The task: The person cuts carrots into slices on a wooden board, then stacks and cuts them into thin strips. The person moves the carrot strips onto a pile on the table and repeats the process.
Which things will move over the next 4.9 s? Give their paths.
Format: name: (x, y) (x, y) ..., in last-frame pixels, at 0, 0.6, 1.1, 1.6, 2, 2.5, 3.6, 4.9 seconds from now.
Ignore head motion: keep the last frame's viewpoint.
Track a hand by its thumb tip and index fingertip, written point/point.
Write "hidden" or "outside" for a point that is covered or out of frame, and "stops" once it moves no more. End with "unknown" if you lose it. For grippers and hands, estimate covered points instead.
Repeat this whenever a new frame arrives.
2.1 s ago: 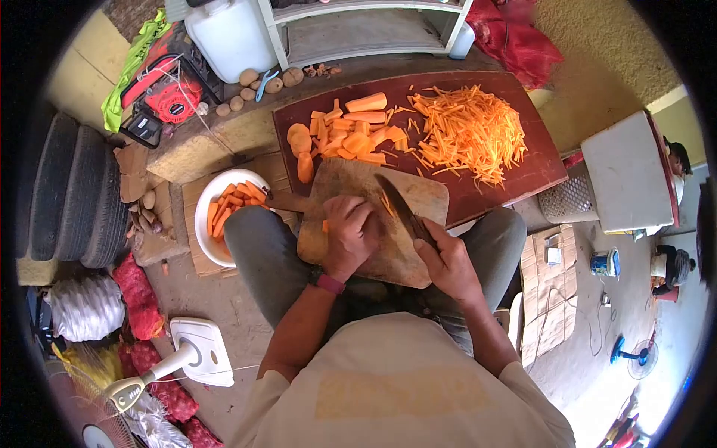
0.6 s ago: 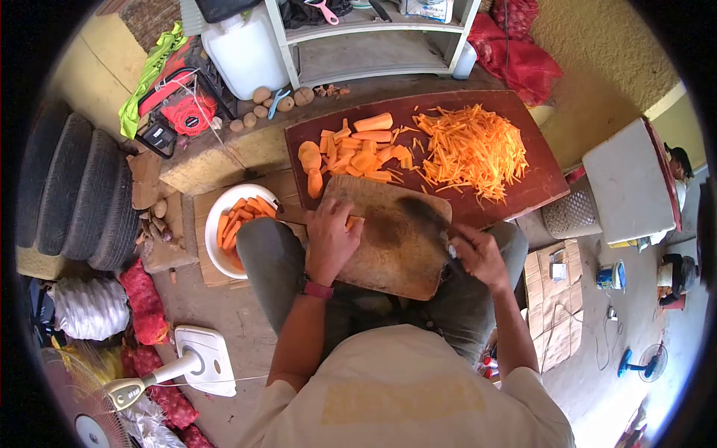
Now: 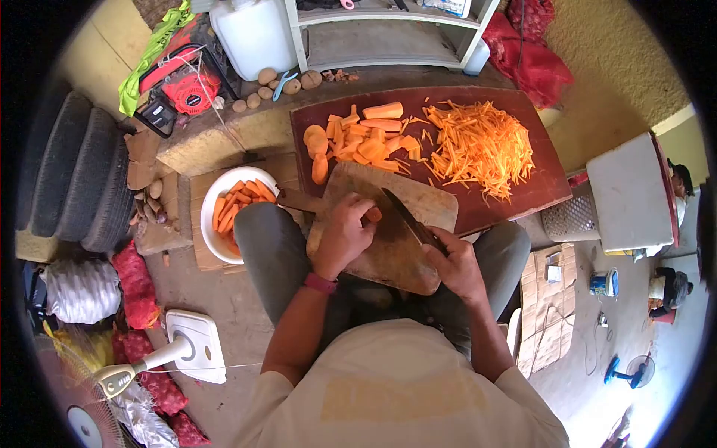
cleaver with striped blade and wooden handle: (411, 220) (399, 231) (396, 227) (388, 224) (386, 224) (386, 225) (385, 223) (382, 219)
left hand: (374, 221)/(374, 211) (368, 233)/(375, 217) (368, 235)/(371, 221) (365, 226)/(366, 217) (365, 235)/(366, 219) (362, 228)/(365, 220) (367, 233)/(368, 221) (368, 235)/(368, 222)
right hand: (425, 248)/(426, 229) (414, 262)/(414, 237) (411, 258)/(410, 230) (402, 252)/(401, 225) (400, 251)/(402, 225) (397, 250)/(396, 222) (397, 248)/(397, 220) (398, 242)/(395, 221)

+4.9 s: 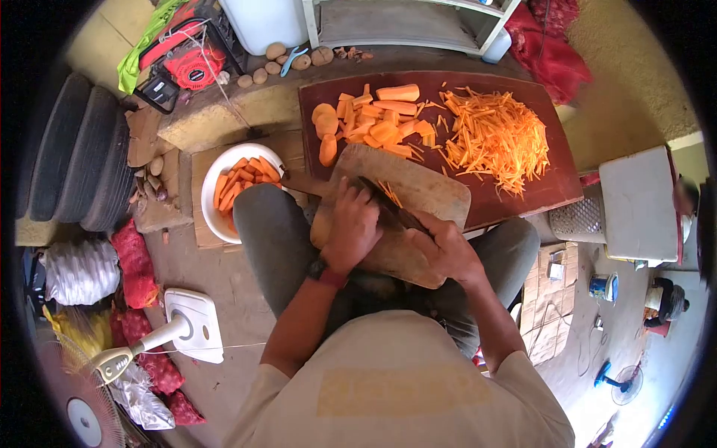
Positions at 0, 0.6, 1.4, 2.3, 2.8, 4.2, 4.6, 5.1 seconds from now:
cleaver with striped blade and wooden handle: (393, 208) (392, 206) (400, 202) (438, 197) (415, 209) (415, 219) stops
stack of carrot slices: (388, 195) (389, 194) (384, 199) (384, 199) (384, 199) (427, 183) (453, 161) (454, 159)
left hand: (376, 224)/(378, 209) (374, 221)/(377, 207) (373, 221)/(372, 201) (368, 198)/(367, 194) (368, 198)/(369, 191) (373, 198)/(372, 191) stops
right hand: (409, 234)/(406, 211) (409, 232)/(407, 211) (415, 232)/(415, 212) (449, 227)/(451, 209) (417, 249)/(423, 224) (439, 181)/(434, 166) (470, 167)/(464, 153) (460, 161)/(461, 149)

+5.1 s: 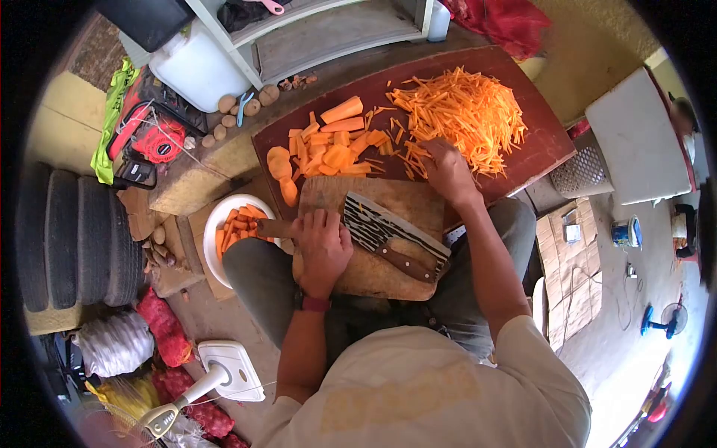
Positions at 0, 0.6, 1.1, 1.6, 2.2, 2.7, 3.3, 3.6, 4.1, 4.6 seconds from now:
left hand: (340, 227)/(336, 222) (341, 227)/(337, 224) (341, 227)/(337, 226) (330, 221)/(327, 204) (325, 249)/(321, 236) outside outside outside outside (344, 246)/(341, 235)
right hand: (421, 160)/(420, 147) (400, 178)/(399, 172) (400, 182)/(401, 178) (400, 179)/(403, 176) (412, 204)/(406, 196) (572, 433)/(576, 404) unknown

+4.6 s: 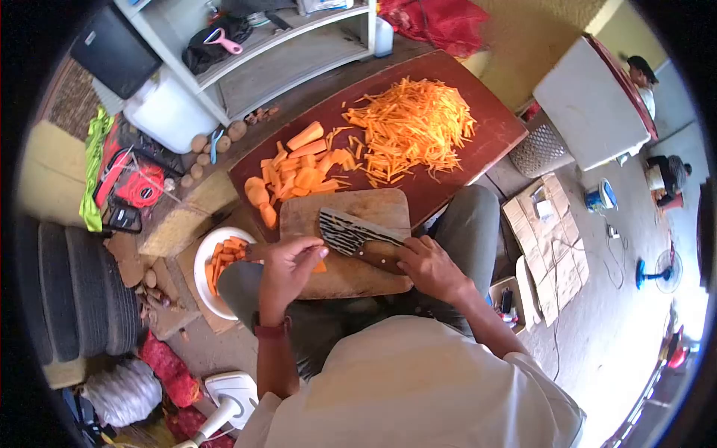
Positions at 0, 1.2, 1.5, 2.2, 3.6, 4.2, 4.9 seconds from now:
cleaver with striped blade and wooden handle: (361, 239) (360, 240) (364, 236) (372, 253) (359, 247) (359, 253) (362, 253)
short flat carrot piece: (319, 267) (343, 247) (349, 242) stops
left hand: (324, 252)/(320, 244) (328, 265)/(326, 250) (348, 260)/(352, 244) (353, 267)/(355, 245) (346, 265)/(353, 245) stops
right hand: (402, 267)/(398, 255) (381, 272)/(374, 251) (386, 261)/(385, 240) (396, 285)/(393, 253) (384, 278)/(379, 249) stops

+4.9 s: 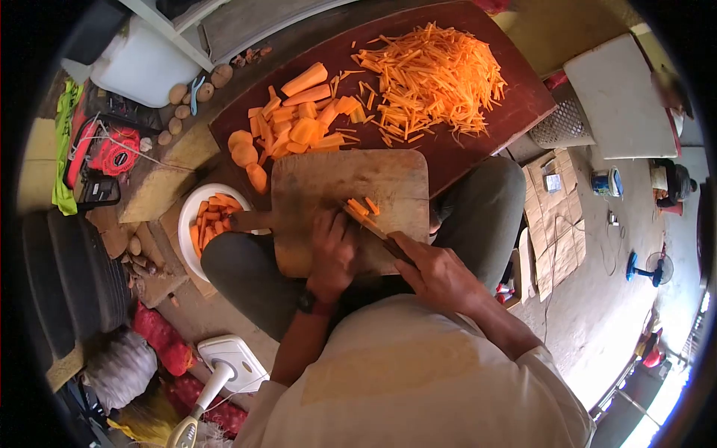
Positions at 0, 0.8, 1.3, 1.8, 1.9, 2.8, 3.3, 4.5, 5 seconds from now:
cleaver with striped blade and wooden handle: (373, 228) (362, 219) (371, 230) (361, 222) (359, 220) (371, 217) (371, 228) (426, 185) (435, 170)
short flat carrot piece: (356, 212) (358, 212) (357, 213) (359, 211) (359, 211) (357, 208) (357, 208) (396, 150) (408, 133)
left hand: (358, 246)/(357, 220) (361, 248)/(359, 221) (359, 244)/(357, 225) (362, 244)/(357, 223) (362, 246)/(356, 225) (350, 229)/(350, 222) (325, 215)/(322, 211) (399, 171)/(390, 154) (420, 139)/(406, 126)
right hand: (398, 267)/(395, 235) (391, 259)/(388, 226) (394, 263)/(389, 235) (390, 258)/(386, 228) (387, 256)/(383, 225) (399, 254)/(395, 224) (402, 255)/(395, 235) (429, 213)/(423, 188) (443, 199)/(436, 173)

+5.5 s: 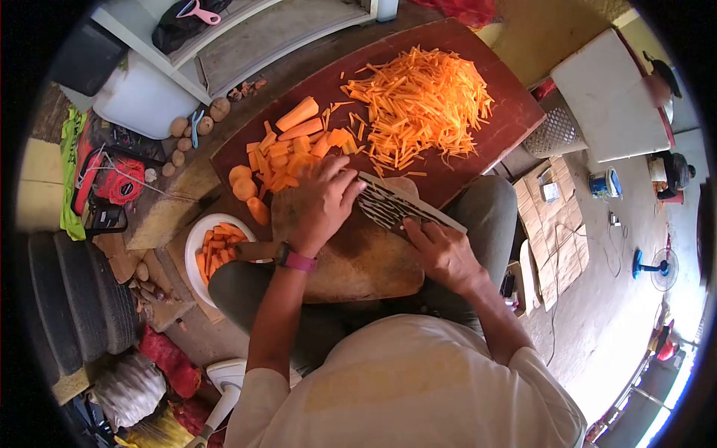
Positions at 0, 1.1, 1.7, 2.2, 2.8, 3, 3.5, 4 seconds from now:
cleaver with striped blade and wooden handle: (401, 209) (383, 210) (384, 214) (370, 233) (374, 242) (370, 241) (371, 246) (363, 238)
long thick carrot slice: (332, 140) (329, 143) (356, 215) (356, 229) stops
left hand: (362, 185)/(352, 172) (330, 152)/(328, 129) (359, 229)/(351, 209) (361, 246)/(363, 226) (356, 248)/(361, 226) (352, 250)/(360, 228) (357, 249)/(362, 228) (352, 255)/(356, 232)
right hand: (418, 246)/(410, 221) (399, 257)/(389, 227) (404, 247)/(395, 227) (394, 268)/(389, 235) (404, 287)/(400, 254) (392, 282)/(388, 246) (395, 288)/(394, 255) (383, 274)/(383, 243)

